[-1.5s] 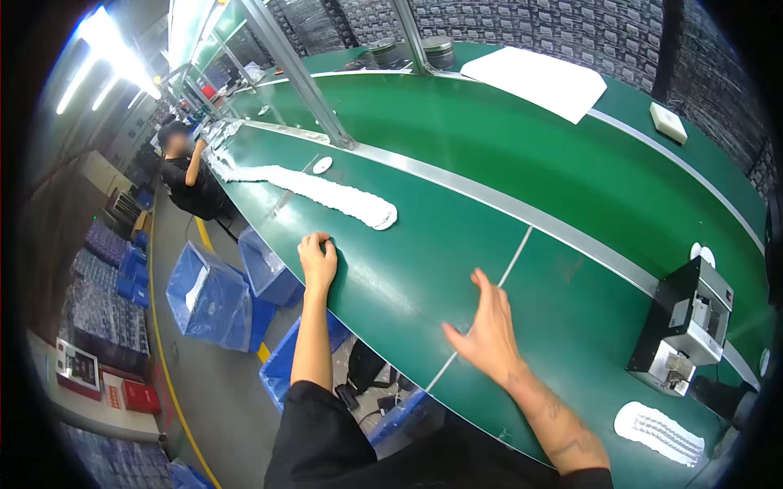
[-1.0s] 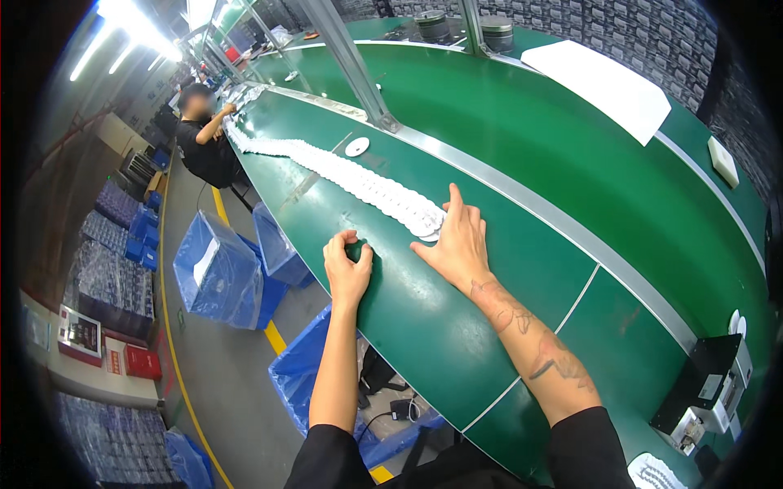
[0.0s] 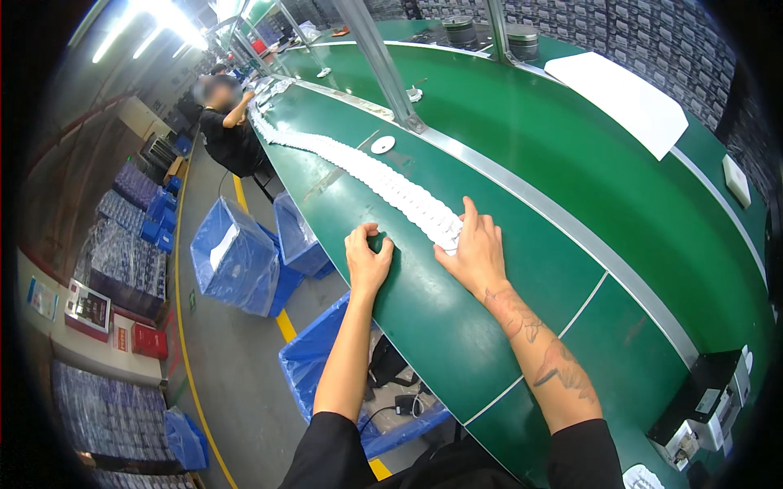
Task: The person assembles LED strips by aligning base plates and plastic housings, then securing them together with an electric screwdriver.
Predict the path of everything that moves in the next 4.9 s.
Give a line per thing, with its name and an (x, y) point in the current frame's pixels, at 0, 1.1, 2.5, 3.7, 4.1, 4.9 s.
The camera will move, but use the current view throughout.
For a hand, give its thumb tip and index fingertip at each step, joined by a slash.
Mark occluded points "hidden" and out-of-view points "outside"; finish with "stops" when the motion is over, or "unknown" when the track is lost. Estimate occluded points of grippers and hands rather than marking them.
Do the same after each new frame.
row of overlapping white base plates: (410, 202) (449, 270) (532, 333) (501, 285) (503, 245) (504, 235)
row of overlapping white base plates: (308, 142) (349, 173) (344, 188) (351, 193) stops
left hand: (385, 240)/(375, 228) (347, 201)/(331, 195) (359, 257)/(408, 208) (410, 216)/(459, 176) (401, 196)/(443, 162) (326, 229)/(316, 215)
right hand: (441, 248)/(467, 198) (488, 331)/(518, 283) (596, 400)/(642, 357) (569, 323)/(602, 276) (560, 316)/(592, 266) (376, 274)/(410, 222)

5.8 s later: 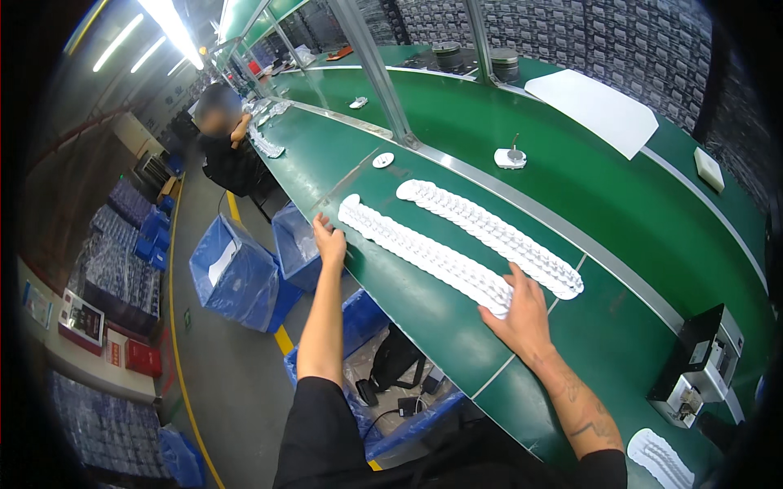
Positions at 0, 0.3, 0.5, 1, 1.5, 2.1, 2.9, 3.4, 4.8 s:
row of overlapping white base plates: (423, 253) (459, 276) (458, 276) (473, 284) (456, 274) (472, 274) stops
white plastic housing with wire: (510, 158) (510, 158) (510, 158) (510, 158) (510, 158) (510, 158) (633, 208) (624, 421) (646, 439)
left hand: (333, 229)/(317, 215) (357, 238)/(345, 190) (360, 243)/(347, 193) (395, 254)/(356, 238) (413, 215)/(372, 210) (528, 309)/(532, 305) (632, 200)/(630, 181) (606, 412)/(620, 402) (613, 456)/(630, 453)
right hand: (486, 310)/(515, 264) (524, 335)/(558, 289) (523, 335)/(558, 291) (527, 343)/(569, 299) (527, 341)/(565, 302) (612, 465)/(639, 449) unknown

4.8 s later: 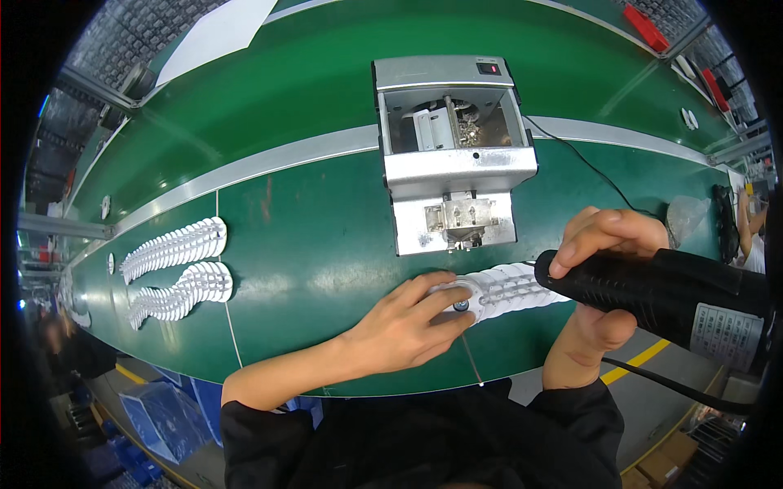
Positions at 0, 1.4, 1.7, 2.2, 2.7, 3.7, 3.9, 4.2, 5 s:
black electric screwdriver: (661, 300) (613, 214) (588, 227) (623, 224) (700, 215) (602, 183) (589, 162) (572, 255) (524, 310)
white plastic housing with wire: (455, 303) hidden (442, 304) (441, 304) (441, 304) (436, 305) (437, 305) (433, 306) (430, 307)
right hand: (608, 377)/(602, 211) (611, 224)/(595, 90) (555, 234)/(571, 121) (580, 230)/(592, 113) unknown

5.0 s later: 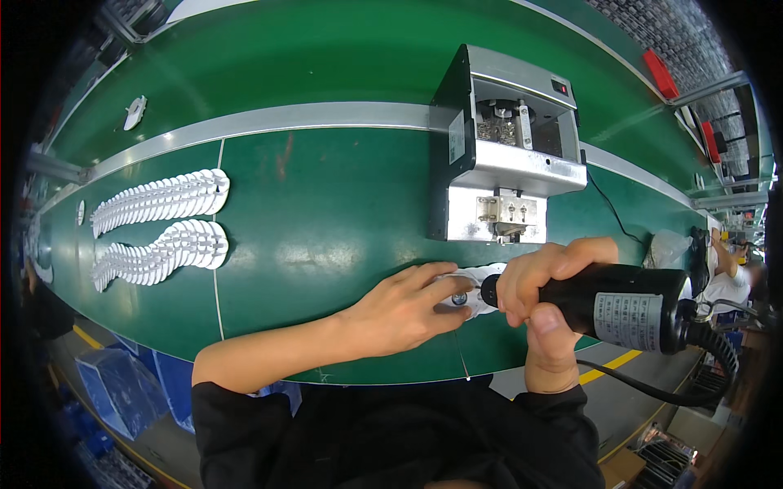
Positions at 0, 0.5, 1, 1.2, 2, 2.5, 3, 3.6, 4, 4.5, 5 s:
black electric screwdriver: (590, 302) (659, 259) (638, 243) (612, 320) (577, 356) (643, 330) (639, 326) (645, 334) (653, 334) (653, 335) (670, 291)
white plastic housing with wire: (455, 296) (458, 299) (456, 298) (454, 299) (455, 299) (376, 254) (487, 36) stops
white plastic housing with wire: (135, 112) (135, 112) (135, 112) (135, 112) (135, 112) (135, 112) (198, 82) (402, 290) (409, 286) (493, 296) (493, 293)
left hand: (443, 323)/(463, 311) (443, 322)/(465, 313) (440, 321)/(464, 310) (444, 323)/(466, 311) (442, 334)/(467, 314) (372, 259)/(402, 209) (212, 88)/(192, 78) (361, 252)/(358, 244) (383, 313)/(390, 296) (455, 322)/(475, 312) (453, 321)/(476, 312)
right hand: (537, 311)/(567, 255) (666, 268)/(676, 173) (618, 251)/(627, 184) (588, 335)/(613, 267) (510, 363)/(553, 321) (631, 362)/(665, 284) (608, 353)/(644, 282) (618, 369)/(644, 294) (614, 366)/(649, 293) (616, 372)/(650, 300) (654, 308)/(679, 218)

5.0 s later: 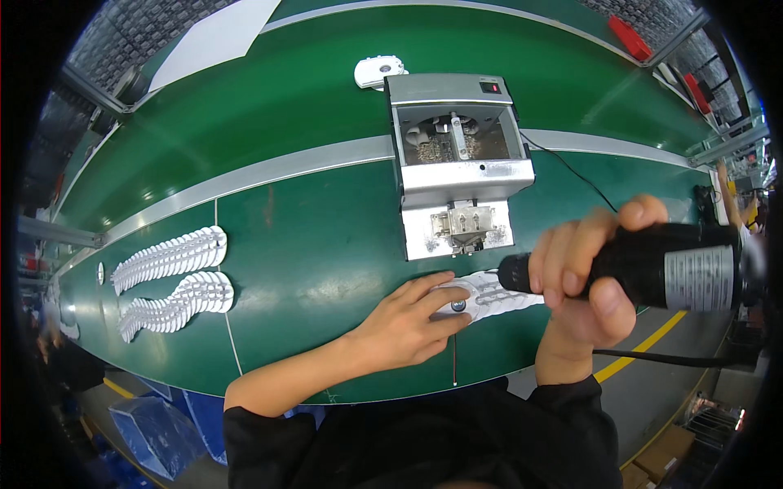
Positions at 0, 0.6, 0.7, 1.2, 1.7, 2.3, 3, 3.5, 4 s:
black electric screwdriver: (626, 270) (595, 192) (588, 193) (569, 285) (558, 299) (585, 196) (569, 335) (569, 327) (629, 288)
white plastic housing with wire: (454, 302) (436, 307) (430, 306) (425, 307) (427, 307) (429, 307) (434, 306) (431, 310) (295, 171)
left hand: (445, 332)/(464, 321) (448, 330)/(458, 321) (445, 330)/(456, 322) (448, 332)/(460, 321) (448, 331)/(457, 323) (446, 330)/(460, 320) (447, 336)/(462, 322) (440, 339)/(459, 317) (316, 245)/(303, 199)
right hand: (606, 293)/(626, 186) (527, 206)/(540, 128) (520, 214)/(539, 139) (508, 308)/(538, 246) (489, 318)/(521, 263) (531, 213)/(548, 137) (498, 352)/(537, 303) (519, 369)/(553, 304) (603, 317)/(640, 215)

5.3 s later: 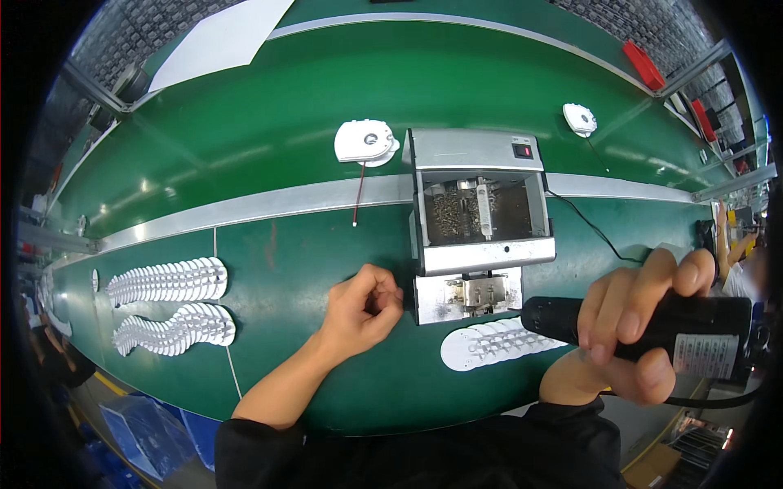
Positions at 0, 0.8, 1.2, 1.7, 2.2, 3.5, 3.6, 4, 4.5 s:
black electric screwdriver: (639, 328) (630, 349) (608, 371) stops
left hand: (394, 292)/(388, 289) (403, 300)/(400, 294) (401, 296)/(398, 290) (430, 350)/(405, 351) (466, 382)/(473, 346) (474, 370)/(485, 327) (476, 367)/(485, 326) (482, 369)/(494, 325) (478, 381)/(489, 331)
right hand: (639, 371)/(681, 258) (603, 462)/(670, 312) (728, 382)/(740, 228) (756, 319)/(731, 338) (677, 453)/(666, 460) outside outside (561, 488)/(547, 484) (600, 414)/(615, 264)

